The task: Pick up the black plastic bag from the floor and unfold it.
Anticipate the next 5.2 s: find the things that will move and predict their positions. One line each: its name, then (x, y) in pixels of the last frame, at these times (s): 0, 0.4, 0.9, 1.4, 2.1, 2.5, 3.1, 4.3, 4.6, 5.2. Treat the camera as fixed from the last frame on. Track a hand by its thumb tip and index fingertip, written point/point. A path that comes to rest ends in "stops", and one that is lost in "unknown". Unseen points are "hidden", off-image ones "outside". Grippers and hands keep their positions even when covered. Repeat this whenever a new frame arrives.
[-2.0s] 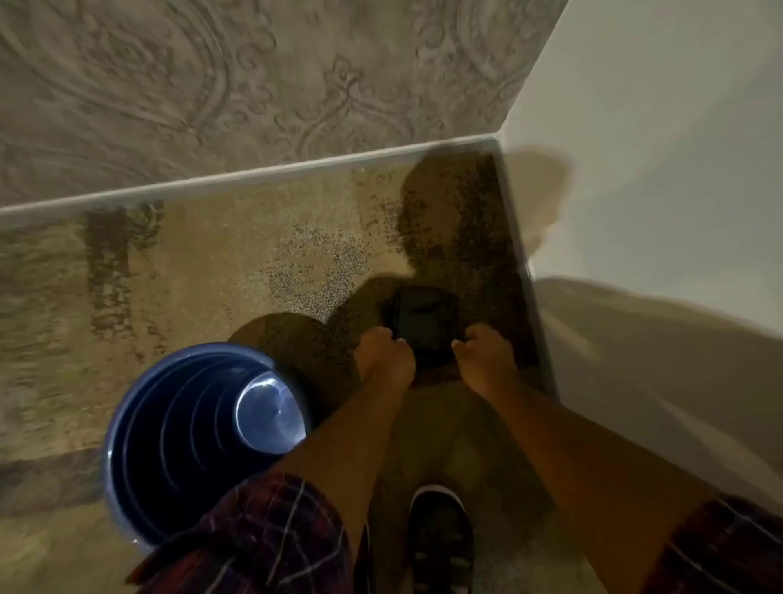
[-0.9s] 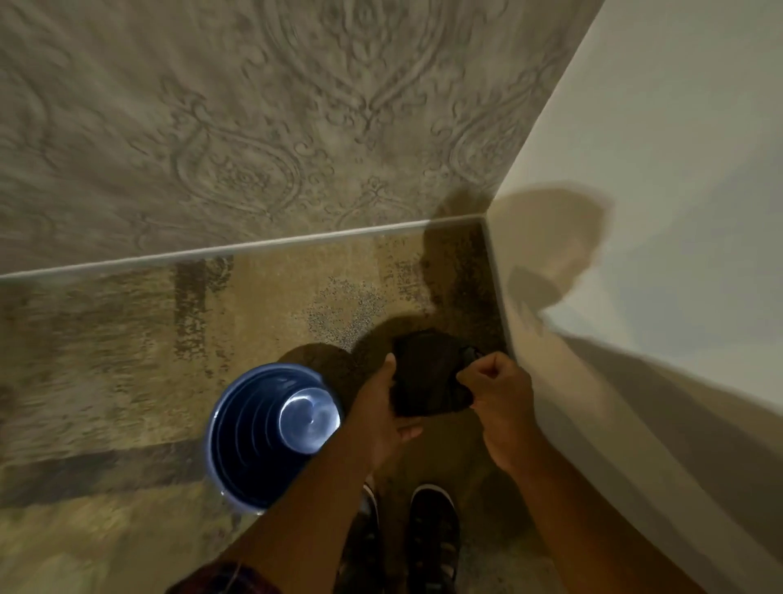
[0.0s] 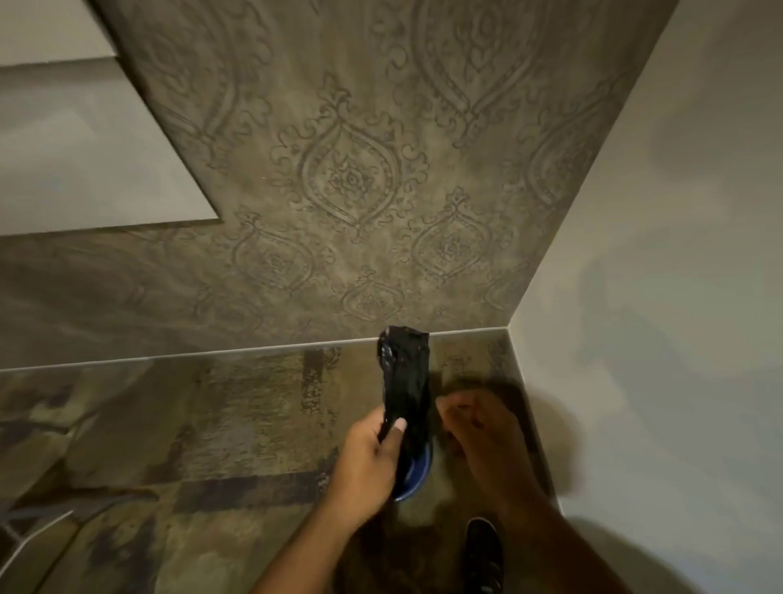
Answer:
black plastic bag: (405, 389) (318, 457) (250, 492) (332, 548) (329, 559) (291, 564) (338, 593) (343, 536) (327, 558) (323, 582)
left hand: (400, 419)/(419, 412) (330, 559)/(313, 458) (240, 480)/(269, 481) (245, 522)/(284, 510) (203, 551)/(243, 540) (246, 503)/(284, 487) (285, 513)/(302, 510) (295, 439)/(331, 448) (301, 473)/(323, 454) (297, 540)/(317, 516)
right hand: (433, 407)/(442, 405) (326, 463)/(317, 459) (254, 545)/(274, 468) (421, 516)/(378, 515) (478, 415)/(514, 361) outside/(295, 582) (336, 542)/(369, 563) (366, 576)/(367, 569) outside (334, 484)/(334, 506)

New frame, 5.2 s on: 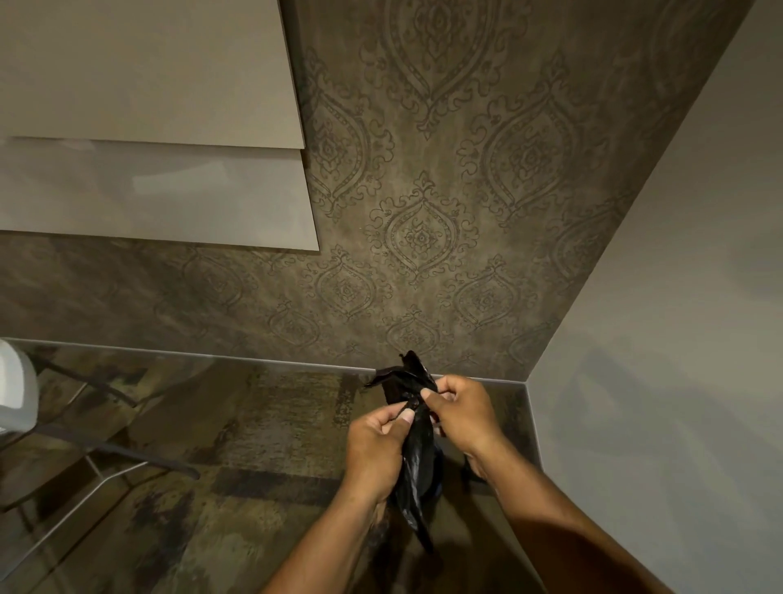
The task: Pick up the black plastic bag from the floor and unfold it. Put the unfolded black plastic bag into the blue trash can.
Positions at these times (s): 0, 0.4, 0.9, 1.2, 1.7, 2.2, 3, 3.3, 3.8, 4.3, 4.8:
black plastic bag: (415, 441) (390, 432) (389, 445) (391, 423) (415, 388) (404, 414) (435, 452) (427, 463) (412, 458) (407, 454) (405, 462)
left hand: (407, 412)/(418, 402) (319, 408)/(323, 402) (330, 397)/(340, 393) (349, 367)/(360, 368) (350, 333)/(358, 334) (361, 331)/(367, 331) (401, 441)/(408, 429) (390, 451)/(396, 440) (370, 438)/(373, 448) (370, 432)/(372, 440) (369, 443)/(369, 458)
right hand: (426, 392)/(424, 403) (467, 395)/(461, 399) (460, 412)/(461, 389) (379, 436)/(370, 418) (369, 434)/(369, 385) (422, 396)/(457, 367) (484, 435)/(480, 428) (470, 443)/(466, 437) (444, 431)/(442, 436) (432, 418)/(429, 428) (448, 452)/(443, 452)

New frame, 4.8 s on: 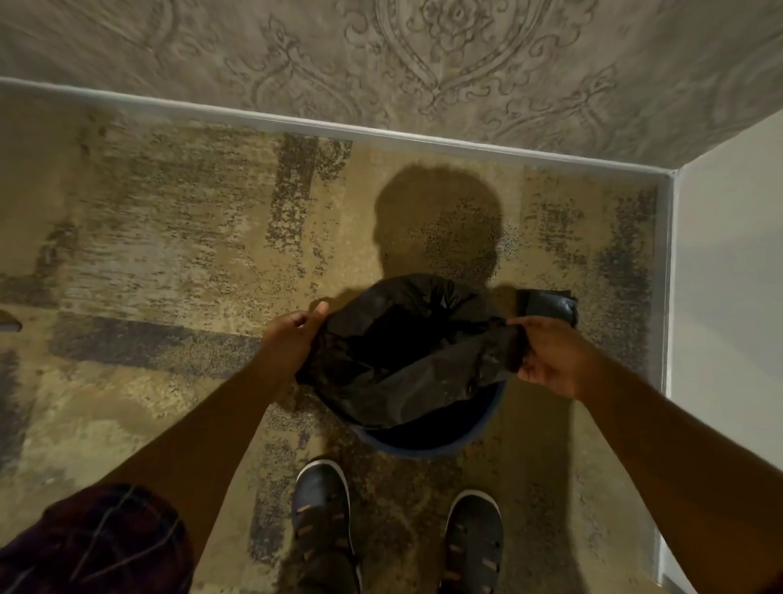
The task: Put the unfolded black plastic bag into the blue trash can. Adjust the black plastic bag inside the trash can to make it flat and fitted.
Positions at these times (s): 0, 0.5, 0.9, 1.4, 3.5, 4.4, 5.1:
black plastic bag: (410, 348) (420, 351) (422, 354) (423, 360) (417, 360) (419, 360) (423, 359)
left hand: (327, 307)/(329, 332) (332, 386)/(329, 374) (323, 409)/(328, 396) (322, 412)/(330, 395) (311, 339)/(323, 349) (336, 369)/(343, 364) (334, 370)/(327, 353)
right hand: (513, 331)/(500, 331) (532, 299)/(533, 354) (528, 364)/(528, 360) (526, 391)/(507, 386) (524, 333)/(508, 339) (401, 418)/(415, 403) (384, 403)/(375, 318)

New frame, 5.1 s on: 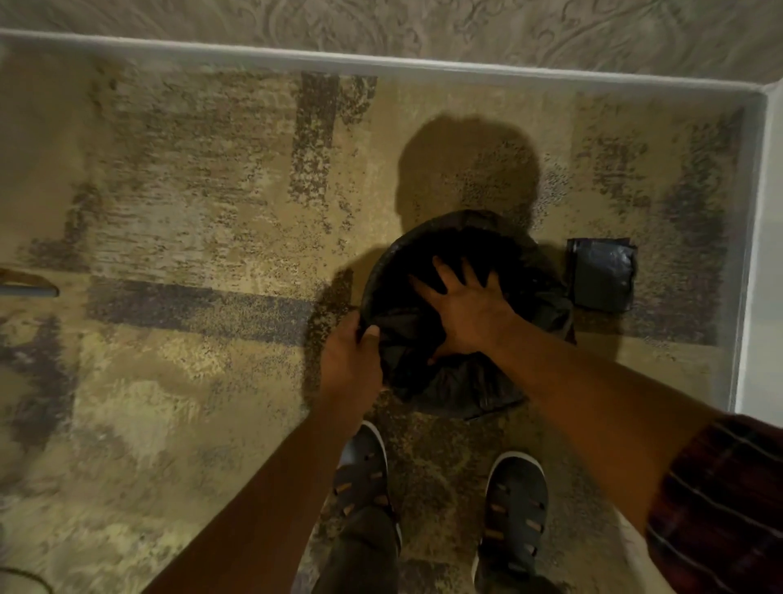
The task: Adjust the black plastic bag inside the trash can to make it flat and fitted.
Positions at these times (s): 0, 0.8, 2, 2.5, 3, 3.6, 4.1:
left hand: (369, 326)/(360, 310) (368, 325)/(366, 313) (371, 327)/(374, 311) (369, 326)/(363, 310) (369, 328)/(374, 315) (371, 326)/(387, 313) (371, 326)/(379, 311)
right hand: (423, 361)/(411, 271) (453, 368)/(468, 325) (585, 319)/(555, 331) (519, 309)/(510, 305) (440, 378)/(428, 320) (438, 369)/(435, 329) (434, 345)/(432, 299)

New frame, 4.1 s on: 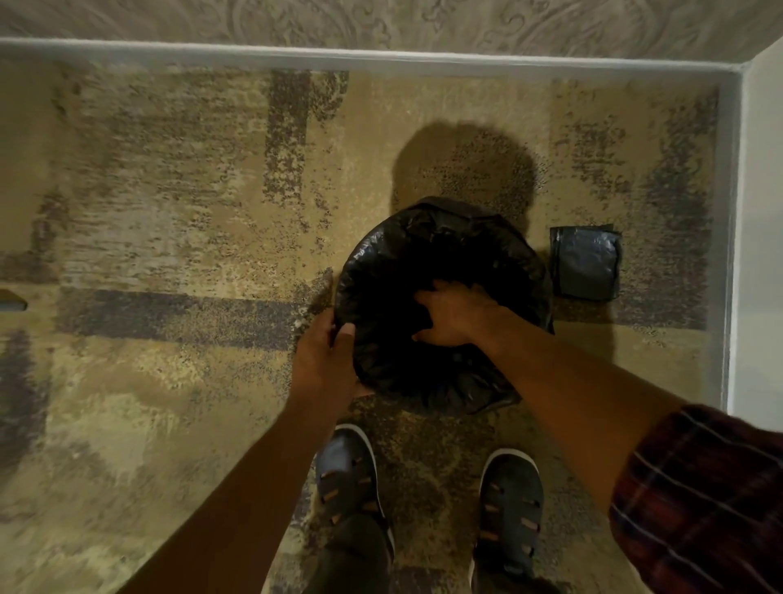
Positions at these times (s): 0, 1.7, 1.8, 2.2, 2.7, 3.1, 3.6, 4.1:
black plastic bag: (443, 304) (439, 302) (439, 304) (441, 307) (452, 234) (485, 79) (492, 72) (500, 65)
blue trash can: (443, 306) (440, 305) (440, 306) (442, 309) (454, 231) (490, 67) (497, 61) (506, 52)
left hand: (345, 323)/(354, 307) (343, 324)/(354, 307) (342, 327)/(354, 311) (331, 322)/(336, 310) (338, 267)/(344, 245) (372, 111)/(384, 96) (390, 108)/(403, 90) (400, 92)/(379, 86)

